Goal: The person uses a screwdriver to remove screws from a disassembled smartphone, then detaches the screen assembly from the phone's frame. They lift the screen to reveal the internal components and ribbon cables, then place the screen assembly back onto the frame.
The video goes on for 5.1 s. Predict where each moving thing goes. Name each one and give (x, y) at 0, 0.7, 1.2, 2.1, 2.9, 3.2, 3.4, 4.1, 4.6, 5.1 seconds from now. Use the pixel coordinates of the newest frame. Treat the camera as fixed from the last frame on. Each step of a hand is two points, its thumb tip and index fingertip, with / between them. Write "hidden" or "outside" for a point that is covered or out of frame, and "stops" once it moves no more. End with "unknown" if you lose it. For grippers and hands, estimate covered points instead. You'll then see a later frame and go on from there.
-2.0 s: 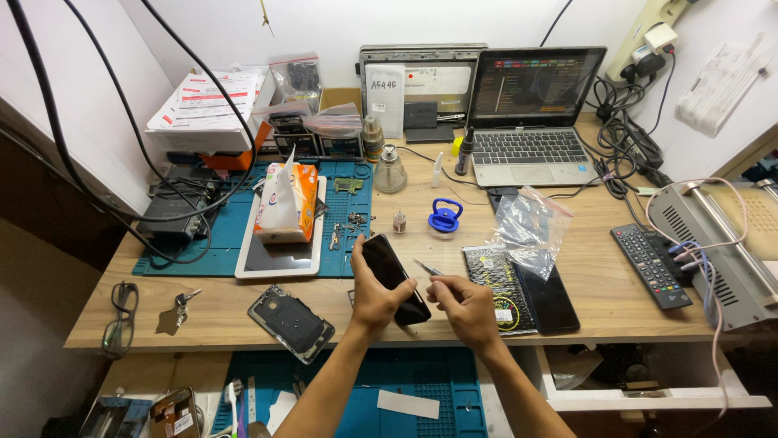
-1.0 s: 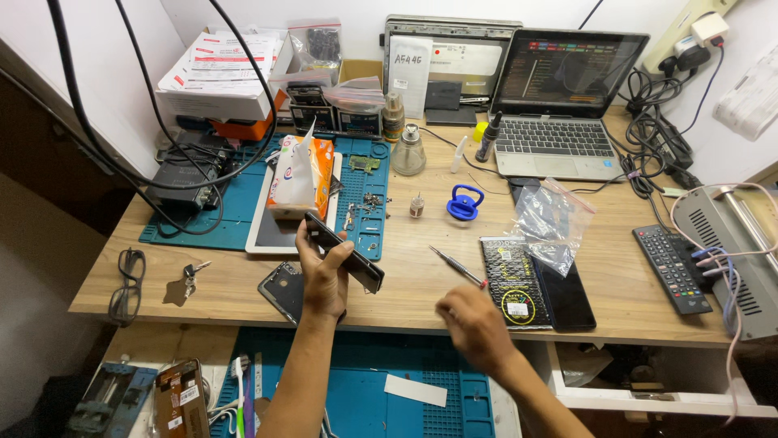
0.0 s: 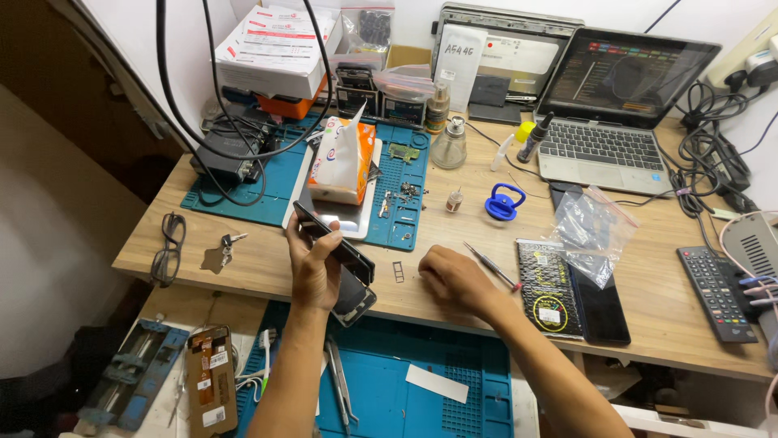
smartphone with orange ribbon cables: (334, 242) (307, 257) (298, 270) (434, 274) (449, 278) (451, 275) (443, 280) (444, 281) (449, 279) (450, 272)
black phone mid-frame: hidden hidden hidden (435, 272) (449, 276) (451, 274) (443, 279) (444, 280) (449, 277) (451, 272)
left hand: (344, 233)/(304, 210) (311, 250)/(273, 226) (281, 257)/(251, 236) (415, 272)/(443, 219) (433, 276)/(456, 216) (431, 266)/(479, 237) (420, 267)/(470, 238) (425, 268)/(459, 241) (430, 268)/(463, 238) (443, 271)/(450, 231)
right hand: (423, 275)/(424, 271) (424, 270)/(421, 263) (342, 286)/(341, 283) (459, 317)/(465, 303) (451, 338)/(461, 301) (446, 337)/(460, 301) (482, 291)/(489, 280) (474, 244)/(460, 242) (478, 240)/(475, 230) (442, 311)/(456, 267)

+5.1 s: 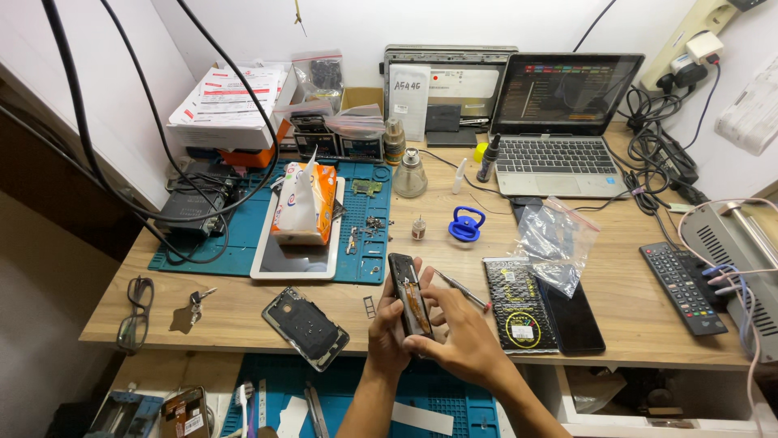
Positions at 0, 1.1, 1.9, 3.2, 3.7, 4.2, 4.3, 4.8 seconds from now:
smartphone with orange ribbon cables: (411, 302) (421, 294) (431, 288) (420, 288) (399, 289) (397, 296) (394, 299) (390, 301)
black phone mid-frame: (412, 302) hidden hidden (433, 289) (402, 289) (405, 293) (407, 292) (428, 289)
left hand: (402, 303)/(408, 261) (441, 295)/(400, 249) (450, 300)/(422, 243) (432, 289)/(415, 238) (395, 285)/(394, 249) (385, 290)/(392, 255) (381, 289)/(401, 260) (365, 285)/(385, 260)
right hand: (407, 343)/(419, 296) (436, 268)/(428, 267) (448, 260)/(442, 249) (445, 256)/(440, 237) (428, 294)/(427, 281) (412, 333)/(419, 298) (417, 328)/(418, 295) (443, 315)/(433, 296)

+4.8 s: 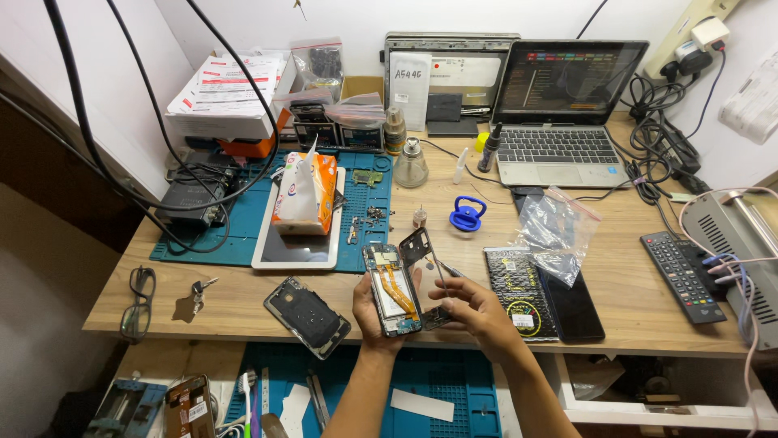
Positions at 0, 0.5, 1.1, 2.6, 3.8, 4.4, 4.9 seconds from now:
smartphone with orange ribbon cables: (391, 290) (388, 291) (336, 310) (243, 337) (258, 338) (273, 338) (286, 335)
black phone mid-frame: (429, 277) (443, 281) (419, 284) (323, 307) stops
left hand: (367, 274)/(386, 249) (365, 276)/(387, 247) (287, 298)/(335, 256) (190, 341)/(236, 284) (204, 339)/(245, 290) (221, 337)/(261, 288) (242, 331)/(277, 281)
right hand: (444, 304)/(434, 285) (466, 295)/(459, 284) (445, 297)/(437, 286) (414, 280)/(415, 267) (387, 284)/(381, 275) (383, 289)/(382, 283) (339, 323)/(336, 300)

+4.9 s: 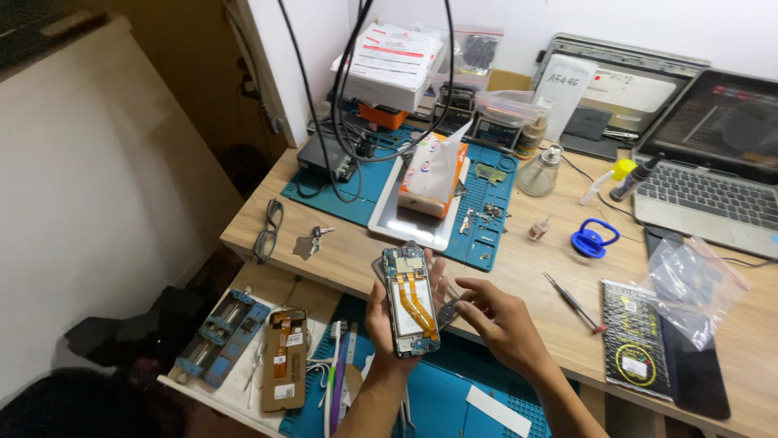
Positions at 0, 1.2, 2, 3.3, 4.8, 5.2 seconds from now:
smartphone with orange ribbon cables: (411, 301) (545, 331) (520, 315) stops
left hand: (377, 283)/(410, 248) (522, 291)/(575, 294) (505, 288)/(526, 273) (537, 316)/(533, 283) (546, 324)/(530, 288) (547, 324)/(534, 290)
right hand: (459, 305)/(455, 282) (603, 330)/(591, 308) (561, 358)/(553, 342) (568, 362)/(562, 343) (575, 361)/(558, 341) (577, 360)/(560, 341)

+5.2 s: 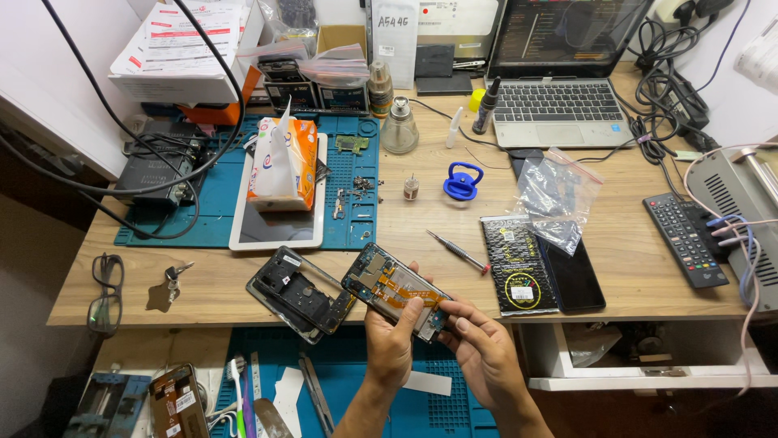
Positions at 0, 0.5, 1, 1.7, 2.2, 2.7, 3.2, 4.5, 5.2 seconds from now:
smartphone with orange ribbon cables: (399, 292) (399, 292) (399, 293) (396, 295) (394, 295) (394, 294) (393, 295) (396, 294) (432, 322)
left hand: (418, 300)/(403, 266) (418, 300)/(403, 266) (416, 299)/(401, 266) (408, 296)/(394, 266) (406, 296)/(389, 265) (406, 298)/(389, 264) (408, 300)/(393, 266) (408, 299)/(394, 265) (444, 328)/(447, 317)
right hand: (459, 321)/(443, 306) (459, 320)/(443, 305) (478, 319)/(439, 300) (488, 308)/(451, 292) (482, 312)/(445, 300) (472, 318)/(441, 299) (473, 316)/(441, 300) (498, 306)/(444, 296) (453, 303)/(448, 301)

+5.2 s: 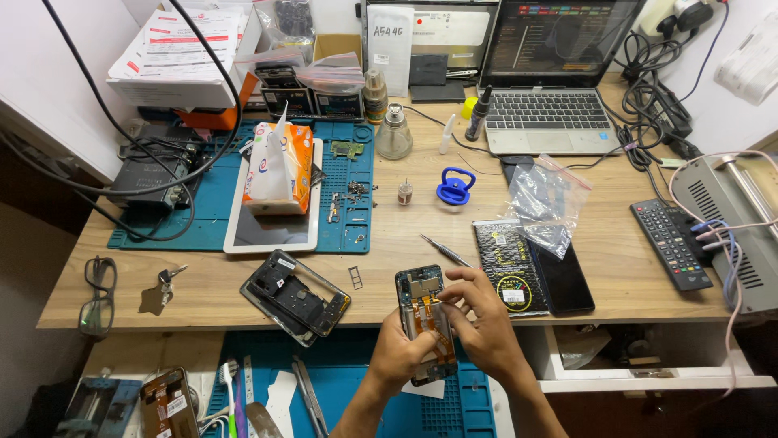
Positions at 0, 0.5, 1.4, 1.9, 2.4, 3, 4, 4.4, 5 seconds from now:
smartphone with orange ribbon cables: (425, 324) (431, 331) (428, 331) (432, 336) (415, 316) (389, 300) (391, 303) (394, 304) (398, 307)
left hand: (438, 330)/(441, 319) (440, 338)/(448, 322) (437, 340)/(450, 314) (441, 346)/(452, 321) (419, 312)/(425, 295) (401, 309)/(388, 272) (399, 302)/(396, 277) (401, 308)/(402, 279) (406, 310)/(412, 283)
right hand: (447, 305)/(442, 303) (445, 310)/(445, 308) (448, 298)/(449, 286) (443, 289)/(437, 280) (452, 282)/(447, 259) (441, 326)/(431, 309) (445, 322)/(437, 313) (442, 321)/(432, 309) (438, 323)/(432, 312)

